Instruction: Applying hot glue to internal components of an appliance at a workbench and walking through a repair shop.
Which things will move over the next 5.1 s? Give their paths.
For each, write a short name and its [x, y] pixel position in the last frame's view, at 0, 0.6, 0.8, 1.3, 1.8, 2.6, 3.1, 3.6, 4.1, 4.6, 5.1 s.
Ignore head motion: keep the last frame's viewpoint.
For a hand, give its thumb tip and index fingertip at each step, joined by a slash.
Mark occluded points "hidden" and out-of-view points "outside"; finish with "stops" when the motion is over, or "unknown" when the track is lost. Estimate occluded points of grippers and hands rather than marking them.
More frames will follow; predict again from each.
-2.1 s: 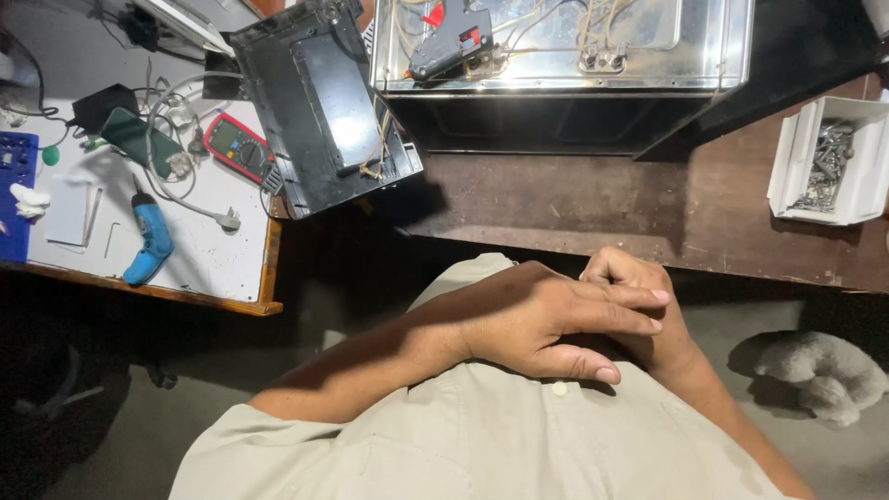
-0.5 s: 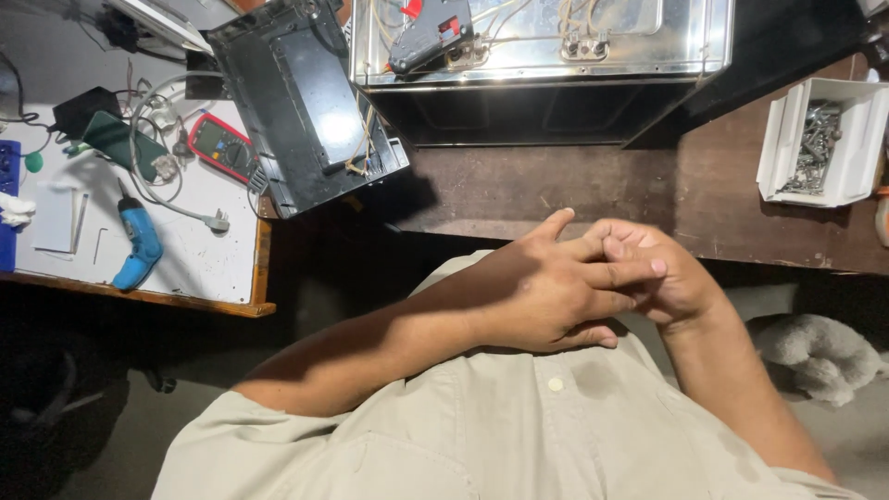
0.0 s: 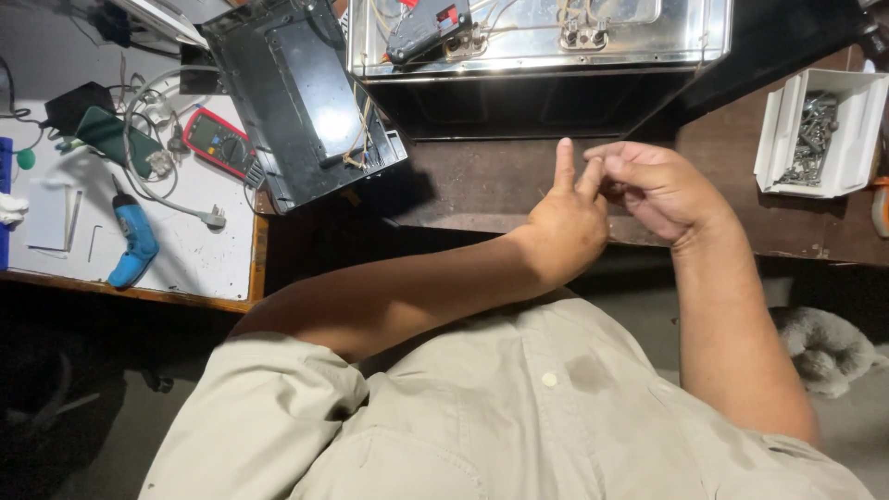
left hand: [589, 232]/[593, 215] [579, 232]/[578, 193] [572, 225]/[577, 187] [560, 217]/[581, 180] [567, 214]/[586, 175] [579, 213]/[603, 175] [571, 218]/[592, 177] [568, 221]/[594, 178] [563, 225]/[590, 189] [568, 224]/[590, 191] [562, 221]/[578, 192]
right hand: [607, 162]/[594, 152] [558, 143]/[543, 151] [552, 156]/[550, 141] [588, 113]/[560, 149] [571, 143]/[565, 144] [578, 134]/[575, 146] [580, 149]/[579, 136] [577, 156]/[573, 139] [580, 141]/[576, 143] [570, 153]/[572, 152] [579, 163]/[571, 147]

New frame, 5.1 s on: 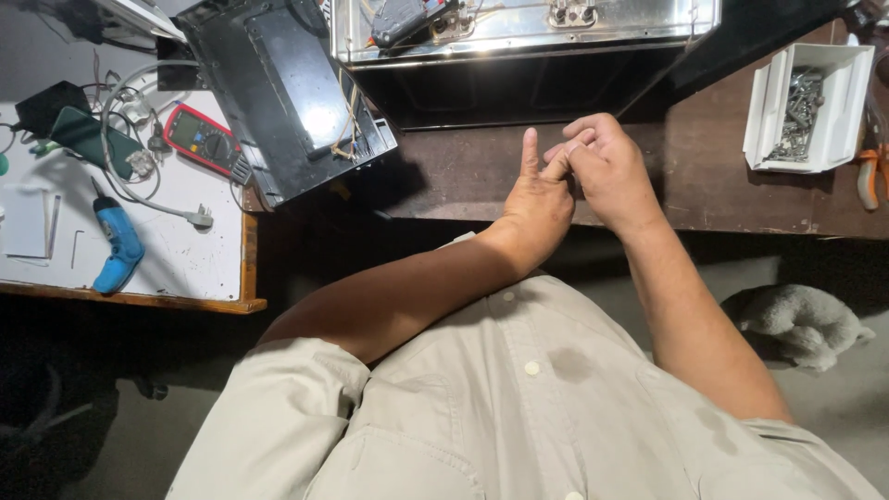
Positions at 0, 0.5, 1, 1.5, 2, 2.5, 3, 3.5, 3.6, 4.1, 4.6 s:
left hand: [554, 207]/[569, 177] [560, 209]/[579, 180] [552, 224]/[551, 215] [520, 265]/[529, 275] [407, 294]/[428, 293] [375, 288]/[394, 288] [387, 287]/[406, 282] [365, 279]/[379, 257] [361, 318]/[389, 300] [352, 312]/[354, 291] [368, 295]/[371, 294]
right hand: [569, 147]/[560, 131] [567, 147]/[570, 127] [559, 176]/[553, 164] [508, 234]/[512, 214] [426, 269]/[435, 261] [370, 281]/[381, 264] [377, 283]/[399, 270] [385, 265]/[378, 269] [380, 265]/[375, 267] [383, 271]/[391, 263] [412, 287]/[425, 269]

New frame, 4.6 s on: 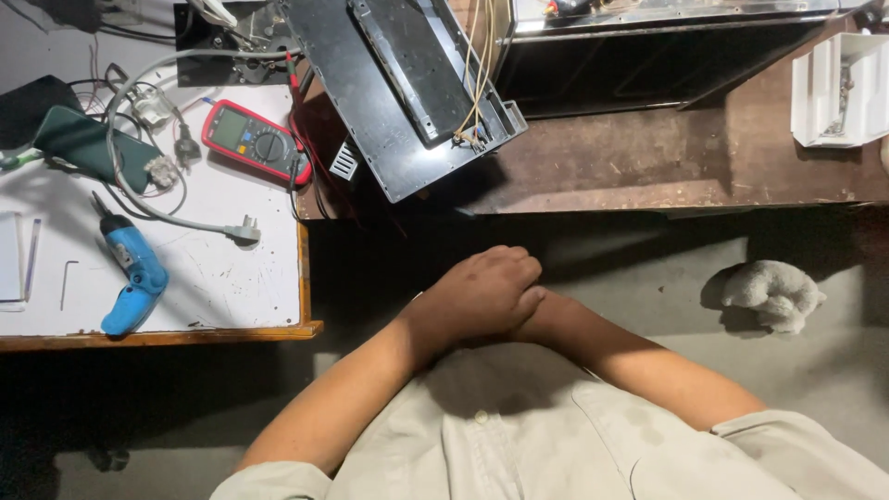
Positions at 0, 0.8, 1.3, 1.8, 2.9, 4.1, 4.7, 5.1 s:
left hand: [541, 291]/[529, 291] [480, 270]/[486, 278] [518, 306]/[520, 267] [341, 290]/[317, 272] [290, 256]/[248, 253] [304, 252]/[247, 247] [301, 254]/[250, 249] [290, 256]/[251, 249]
right hand: [524, 286]/[529, 266] [467, 287]/[479, 241] [457, 320]/[436, 279] [561, 197]/[600, 149] [556, 203]/[602, 146] stops

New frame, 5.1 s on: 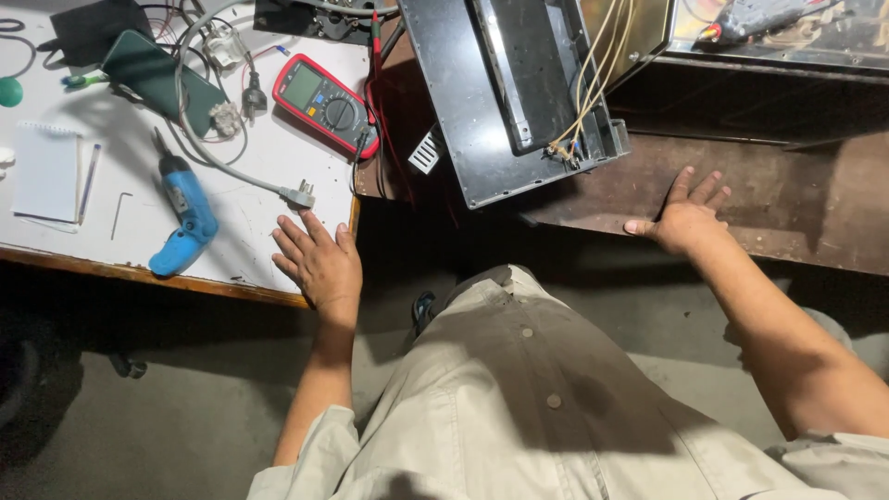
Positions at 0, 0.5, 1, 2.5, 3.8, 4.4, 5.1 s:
left hand: [341, 228]/[304, 214] [345, 228]/[305, 215] [345, 229]/[304, 214] [363, 232]/[306, 215] stops
right hand: [624, 227]/[692, 167] [624, 227]/[692, 168] [624, 228]/[693, 168] [631, 228]/[686, 180] [599, 328]/[581, 328] [610, 325]/[597, 347] [586, 324]/[586, 342]

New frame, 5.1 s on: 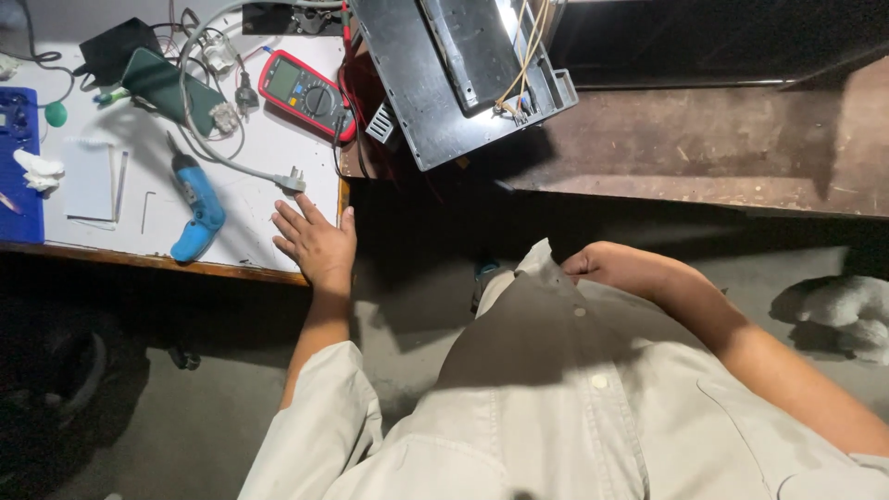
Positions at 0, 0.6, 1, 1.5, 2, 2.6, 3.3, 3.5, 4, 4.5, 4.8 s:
left hand: [351, 210]/[297, 197] [350, 210]/[296, 197] [351, 211]/[296, 197] [352, 210]/[297, 197] [411, 228]/[400, 212] [553, 281]/[554, 274] [585, 275]/[593, 275] [583, 273]/[583, 270] [598, 286]/[604, 283] [559, 301]/[551, 289] [499, 452]/[493, 451]
right hand: [560, 283]/[563, 302] [580, 264]/[583, 261] [573, 285]/[571, 289] [579, 283]/[585, 293] [601, 291]/[595, 299] [595, 276]/[597, 278] [610, 282]/[608, 278] [611, 285]/[608, 283] [618, 291]/[619, 282] [640, 291]/[637, 284] [731, 372]/[704, 376]

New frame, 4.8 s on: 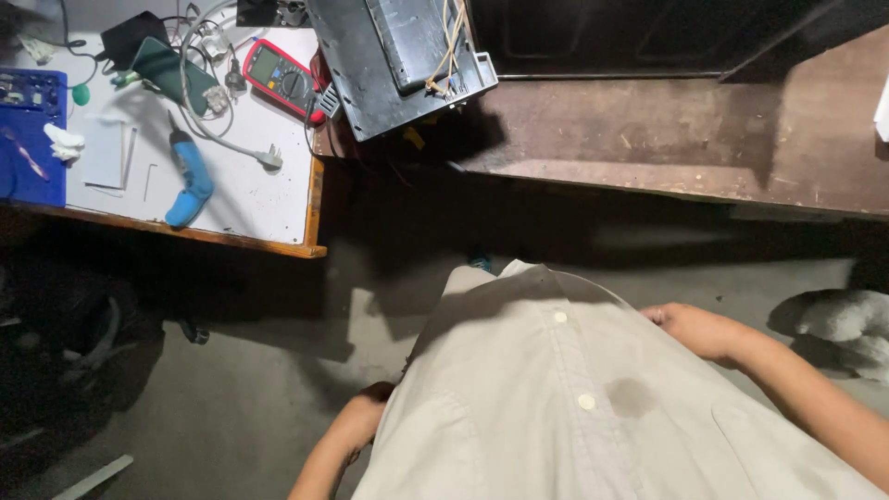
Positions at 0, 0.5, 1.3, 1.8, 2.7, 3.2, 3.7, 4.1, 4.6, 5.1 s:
left hand: [413, 403]/[415, 406] [428, 315]/[428, 311] [356, 241]/[375, 241] [349, 233]/[371, 233] [343, 216]/[370, 220] [347, 204]/[344, 193] [318, 192]/[290, 167] stops
right hand: [643, 345]/[619, 350] [555, 296]/[549, 303] [439, 219]/[440, 242] [397, 207]/[400, 221] [375, 201]/[381, 218] [444, 199]/[453, 197] [511, 162]/[523, 127] [529, 148]/[540, 105] stops

